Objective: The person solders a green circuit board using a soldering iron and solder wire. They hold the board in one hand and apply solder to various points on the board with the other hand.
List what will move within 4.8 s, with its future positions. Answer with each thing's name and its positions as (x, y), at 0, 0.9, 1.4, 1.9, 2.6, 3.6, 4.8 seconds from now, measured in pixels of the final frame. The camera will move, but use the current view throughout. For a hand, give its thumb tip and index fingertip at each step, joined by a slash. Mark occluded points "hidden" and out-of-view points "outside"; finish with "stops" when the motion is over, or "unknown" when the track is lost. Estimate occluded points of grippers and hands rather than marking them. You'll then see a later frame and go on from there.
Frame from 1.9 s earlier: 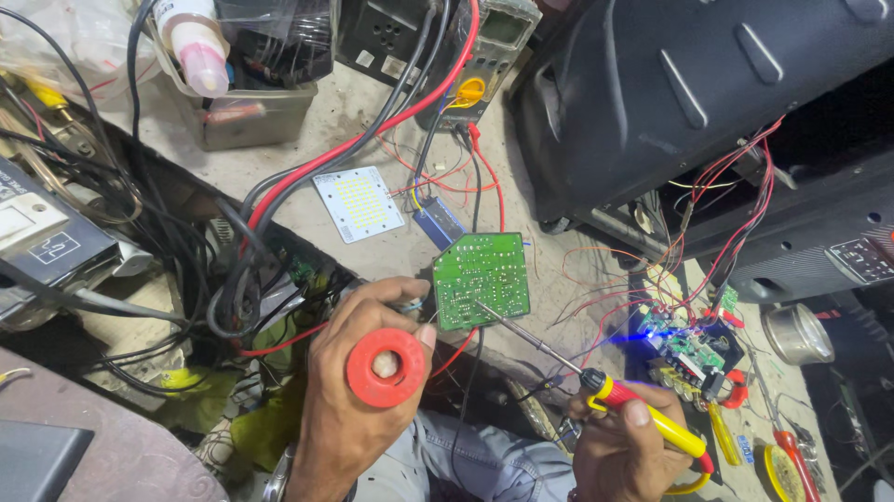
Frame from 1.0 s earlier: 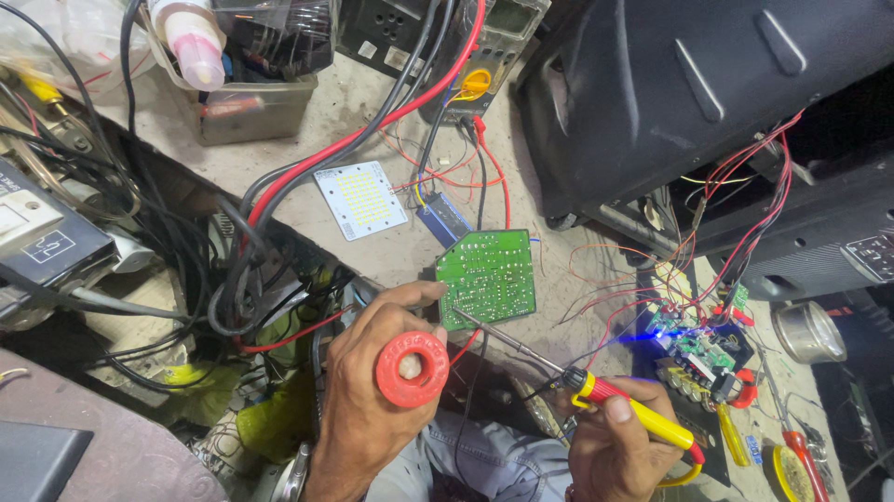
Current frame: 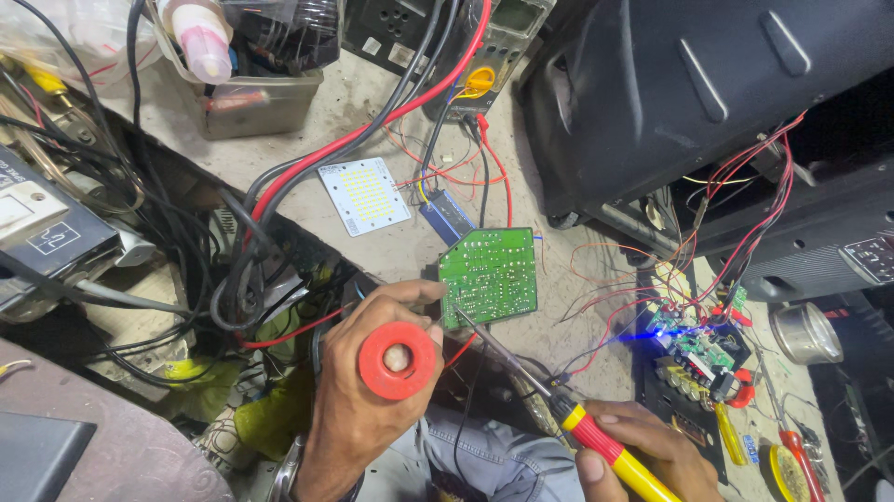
yellow and red soldering iron: (566, 410) (567, 415) (587, 416) (557, 421) (542, 432) (549, 434) (552, 416)
red solder wire spool: (397, 360) (367, 344) (376, 350) (370, 346) (369, 345) (370, 347) (406, 350)
left hand: (441, 338)/(420, 333) (421, 329)/(407, 322) (430, 333)/(412, 326) (424, 329)/(407, 319) (423, 330)/(404, 320) (426, 332)/(408, 323) (441, 331)/(418, 318)
right hand: (586, 441)/(614, 417) (590, 449)/(620, 427) (605, 449)/(634, 429) (569, 446)/(602, 427) (542, 458)/(572, 441) (556, 464)/(591, 447) (562, 442)/(598, 425)

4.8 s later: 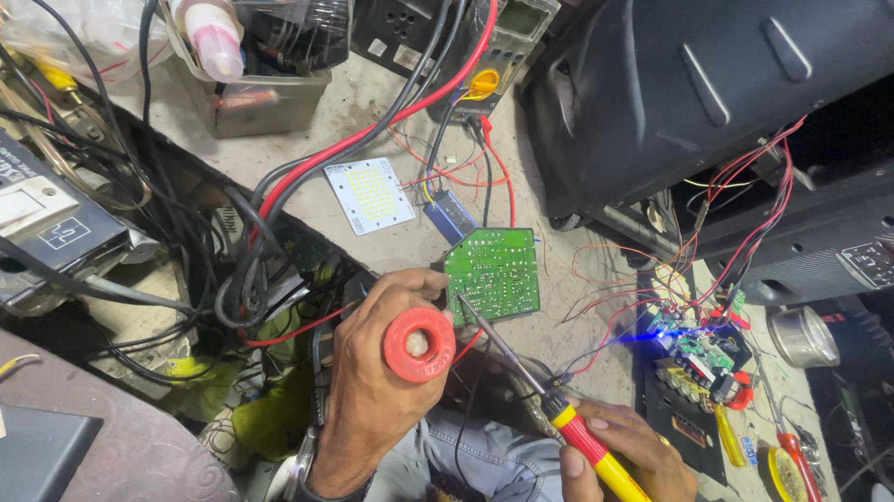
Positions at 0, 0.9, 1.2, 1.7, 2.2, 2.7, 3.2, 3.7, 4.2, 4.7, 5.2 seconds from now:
green circuit board: (493, 276) (490, 277) (490, 278) (494, 278) (509, 275) (520, 280) (514, 278) stops
yellow and red soldering iron: (557, 410) (560, 403) (563, 401) (586, 406) (592, 404) (592, 405) (577, 396) (571, 395) (554, 412) (584, 411) (578, 401)
red solder wire spool: (418, 344) (404, 343) (405, 343) (420, 344) (425, 341) (449, 341) (442, 340) (440, 340) (413, 336) (412, 333) (443, 333)
left hand: (451, 327)/(430, 314) (445, 324)/(424, 316) (445, 325)/(424, 317) (453, 325)/(432, 316) (462, 318)/(440, 311) (475, 324)/(460, 308) (470, 320)/(454, 308) (464, 330)/(454, 311) (455, 319)/(433, 312) (455, 317)/(433, 309) (466, 323)/(451, 308)
right hand: (567, 435)/(602, 419) (575, 429)/(603, 413) (585, 430)/(609, 412) (609, 442)/(635, 424) (614, 436)/(639, 420) (614, 433)/(639, 420) (599, 424)/(623, 411) (594, 423)/(618, 408) (561, 435)/(596, 423) (595, 441)/(627, 425) (596, 435)/(624, 421)

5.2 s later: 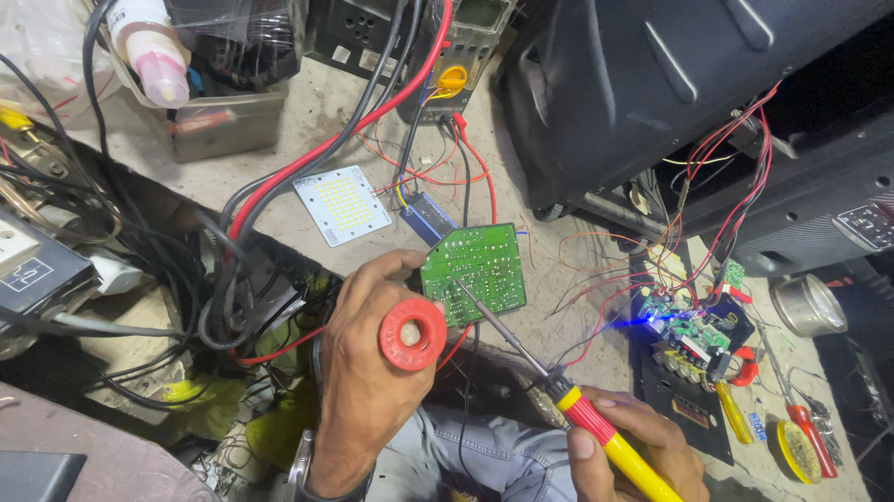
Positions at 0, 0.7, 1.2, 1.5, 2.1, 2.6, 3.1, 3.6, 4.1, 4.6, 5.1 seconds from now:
yellow and red soldering iron: (562, 390) (564, 378) (569, 367) (571, 362) (565, 366) (606, 369) (615, 381) (621, 397) (602, 406) (586, 413) (617, 424)
red solder wire spool: (412, 335) (416, 333) (416, 332) (402, 331) (395, 330) (392, 332) (387, 334) (385, 341) (372, 350) (368, 354) (351, 360)
left hand: (436, 323)/(417, 309) (444, 317)/(426, 307) (443, 316)/(427, 308) (440, 313)/(416, 307) (437, 313)/(415, 307) (437, 314)/(415, 309) (440, 319)/(421, 314) (440, 326)/(418, 320) (427, 341)/(401, 332) (419, 346)/(394, 339) (421, 357)/(414, 348)
right hand: (581, 423)/(608, 407) (595, 409)/(609, 391) (607, 394)/(609, 380) (613, 388)/(608, 375) (606, 395)/(608, 373) (645, 402)/(641, 382) (660, 417)/(654, 397) (666, 436)/(659, 409) (645, 443)/(638, 419) (625, 449)/(621, 415) (669, 454)/(639, 427)

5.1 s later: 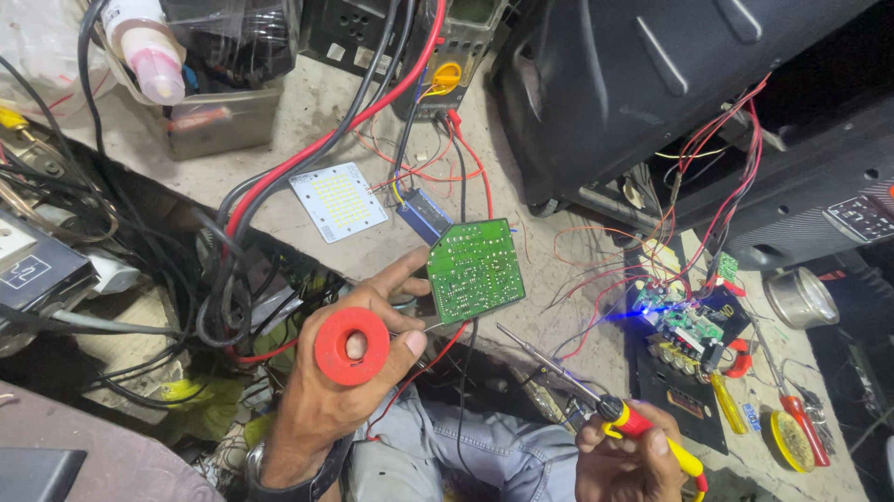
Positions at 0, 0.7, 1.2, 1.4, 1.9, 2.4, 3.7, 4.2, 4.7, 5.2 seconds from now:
green circuit board: (476, 269) (513, 276) (518, 276) (518, 275) (528, 274) (533, 271) (509, 281) (494, 282) stops
yellow and red soldering iron: (613, 411) (644, 426) (639, 424) (637, 421) (642, 421) (648, 420) (605, 409) (600, 411) stops
red solder wire spool: (352, 346) (381, 354) (381, 355) (380, 354) (389, 351) (441, 391) (392, 356) (397, 358) (407, 363) (400, 357)
left hand: (421, 343)/(413, 335) (451, 357)/(442, 345) (451, 356)/(441, 345) (451, 353)/(440, 342) (463, 350)/(456, 340) (496, 384)/(479, 370) (449, 341)/(433, 333) (446, 346)/(429, 337) (449, 352)/(426, 344) (445, 344)/(425, 335)
right hand: (664, 440)/(635, 414) (696, 454)/(670, 427) (692, 453)/(658, 426) (690, 450)/(659, 420) (694, 449)/(667, 419) (697, 446)/(667, 422) (657, 442)/(638, 413) (647, 440)/(631, 416) (647, 444)/(630, 416) (640, 438)/(627, 414)

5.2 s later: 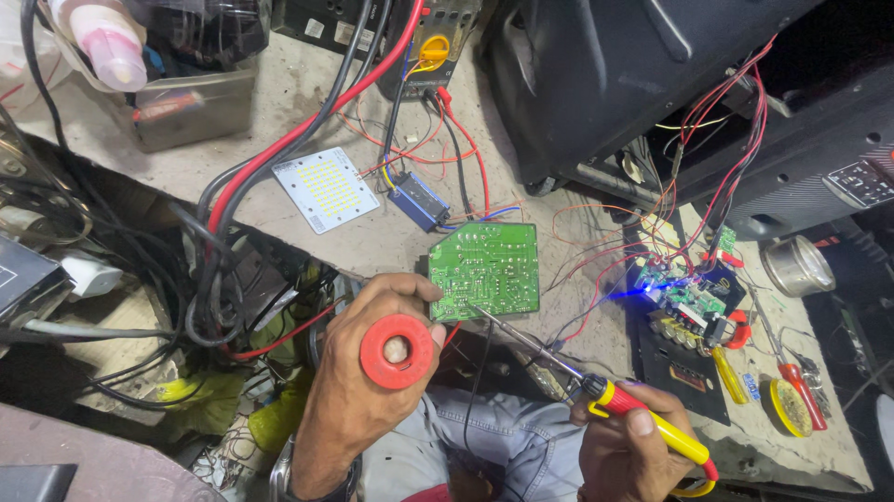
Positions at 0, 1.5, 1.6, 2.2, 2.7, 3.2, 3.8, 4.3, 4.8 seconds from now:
green circuit board: (485, 271) (488, 268) (489, 267) (494, 268) (501, 267) (533, 260) (523, 256) (510, 258) (507, 257)
yellow and red soldering iron: (598, 389) (600, 383) (604, 384) (611, 392) (612, 392) (634, 383) (625, 372) (605, 371) (598, 365)
red solder wire spool: (397, 351) (403, 345) (405, 345) (428, 352) (427, 344) (455, 363) (494, 356) (488, 366) (485, 363)
left hand: (443, 336)/(422, 328) (448, 329)/(426, 330) (452, 332)/(428, 331) (471, 336)/(448, 330) (472, 323)/(453, 317) (498, 318)/(485, 315) (514, 314)/(504, 306) (502, 320)/(494, 309) (498, 320)/(491, 309)
right hand: (641, 417)/(627, 394) (644, 412)/(630, 387) (648, 413)/(634, 388) (658, 419)/(645, 396) (659, 420)/(644, 397) (679, 412)/(664, 386) (669, 400)/(654, 377) (649, 396)/(633, 374) (641, 384)/(622, 366)

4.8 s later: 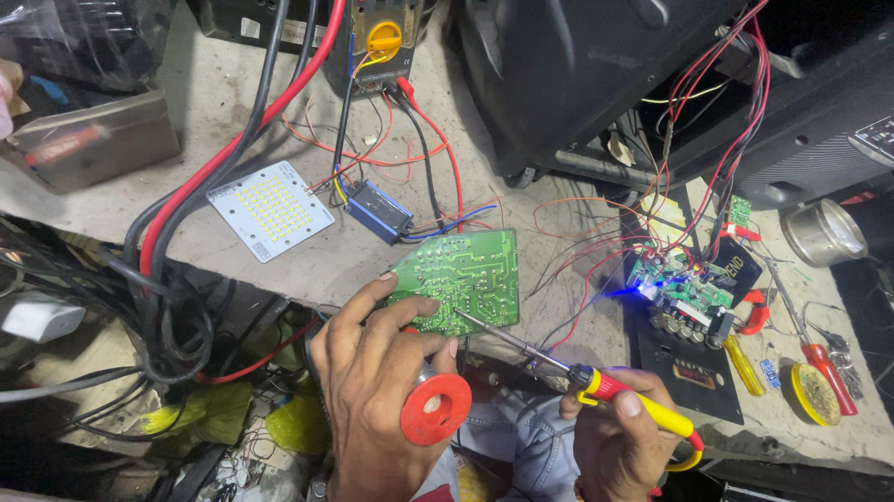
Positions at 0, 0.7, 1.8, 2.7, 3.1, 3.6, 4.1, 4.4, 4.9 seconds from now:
yellow and red soldering iron: (584, 378) (583, 375) (606, 378) (586, 374) (585, 378) (585, 379) (606, 385) (596, 386) (592, 386)
right hand: (631, 400)/(611, 378) (628, 397)/(613, 374) (649, 407)/(627, 380) (634, 397)/(613, 377) (635, 403)/(611, 381) (635, 403)/(613, 380) (654, 413)/(631, 385) (646, 412)/(627, 387) (641, 412)/(622, 390)

